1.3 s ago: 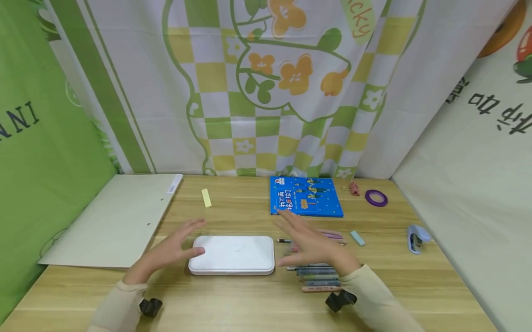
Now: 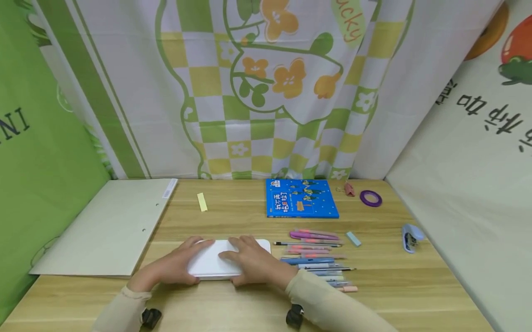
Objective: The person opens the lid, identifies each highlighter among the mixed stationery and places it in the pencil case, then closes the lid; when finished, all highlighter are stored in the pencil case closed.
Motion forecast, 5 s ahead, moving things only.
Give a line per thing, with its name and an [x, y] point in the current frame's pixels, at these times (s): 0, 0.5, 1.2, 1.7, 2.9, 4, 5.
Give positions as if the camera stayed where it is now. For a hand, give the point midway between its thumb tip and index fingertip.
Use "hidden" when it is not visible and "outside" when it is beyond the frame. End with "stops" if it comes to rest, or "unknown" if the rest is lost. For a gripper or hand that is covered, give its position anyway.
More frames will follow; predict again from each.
white hinged pencil case: [228, 258] [228, 258] [229, 258] [230, 249] [231, 244] stops
peach highlighter: [317, 231] [317, 231] [317, 231] hidden hidden [317, 232] [242, 244]
left hand: [210, 258] [211, 257] [204, 251] stops
right hand: [230, 266] [230, 264] [231, 251] [246, 214] [288, 214] [320, 228] [249, 242]

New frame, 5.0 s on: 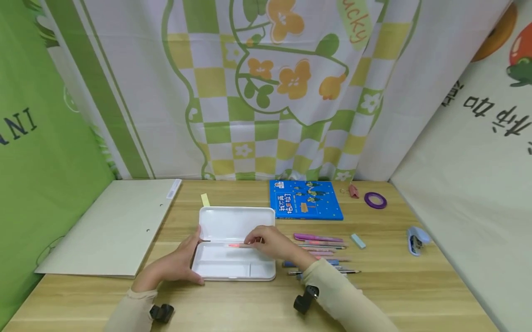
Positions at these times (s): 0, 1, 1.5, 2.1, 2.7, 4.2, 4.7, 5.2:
orange highlighter: [324, 243] [320, 242] [318, 242] [322, 241] [313, 239] [239, 259] stops
right hand: [254, 243] [289, 237] [320, 241] [326, 241] [309, 237] [253, 251] [307, 245] [320, 246]

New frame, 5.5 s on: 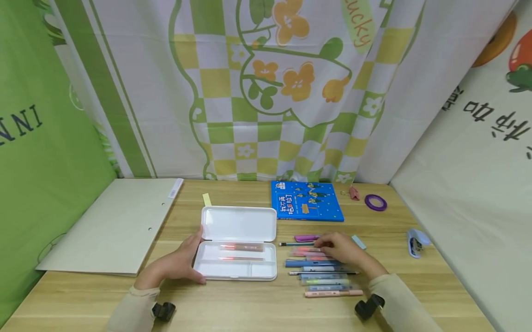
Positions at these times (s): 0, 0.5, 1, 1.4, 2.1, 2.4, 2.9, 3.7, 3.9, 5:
coral pink highlighter: [313, 249] [305, 240] [251, 249] [240, 253] stops
lilac pink highlighter: [313, 254] [313, 254] [313, 254] [313, 254] [313, 254] [313, 254] [313, 254] [305, 245] [294, 241] [240, 250]
right hand: [321, 246] [305, 240] [257, 247] [245, 250] [250, 249] [278, 244] [316, 248] [313, 244] [301, 240] [248, 248]

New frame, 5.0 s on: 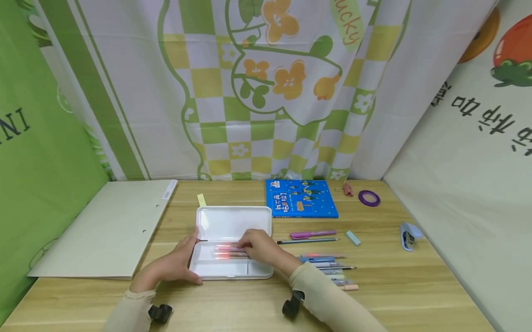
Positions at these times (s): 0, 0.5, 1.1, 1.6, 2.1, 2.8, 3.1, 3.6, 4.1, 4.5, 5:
salmon highlighter: [323, 255] [323, 255] [323, 255] [322, 254] [322, 253] [248, 250] [223, 262] [223, 274] stops
right hand: [243, 247] [253, 240] [313, 247] [327, 249] [327, 248] [258, 249] [230, 260] [227, 270] [248, 258] [298, 258] [323, 261]

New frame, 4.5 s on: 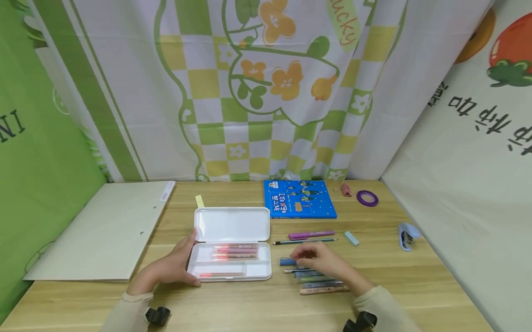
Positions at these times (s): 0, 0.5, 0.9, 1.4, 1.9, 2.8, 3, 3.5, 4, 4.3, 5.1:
pale lavender highlighter: [318, 266] [318, 266] [317, 265] [311, 261] [278, 252] [221, 269] stops
blue fountain pen: [291, 262] [306, 260] [306, 259] [302, 257] stops
right hand: [297, 258] [321, 261] [321, 262] [315, 258] [276, 251] [224, 265] [224, 265] [225, 263] [276, 261] [306, 265] [316, 267]

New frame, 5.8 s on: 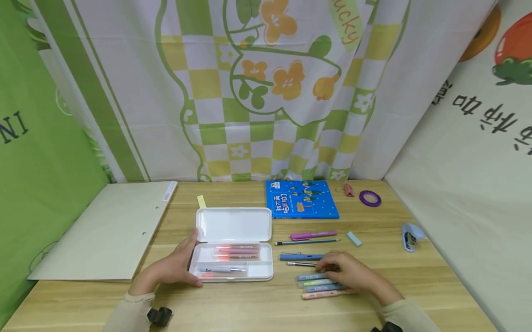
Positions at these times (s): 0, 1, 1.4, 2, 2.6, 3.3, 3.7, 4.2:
blue highlighter: [318, 277] [225, 257] [219, 265] stops
yellow-green highlighter: [320, 282] [320, 282] [320, 282] [320, 282] [320, 282] [320, 281] [320, 280] [308, 267]
right hand: [322, 271] [234, 256] [224, 263] [227, 263] [272, 256] [323, 273] [325, 275] [315, 264]

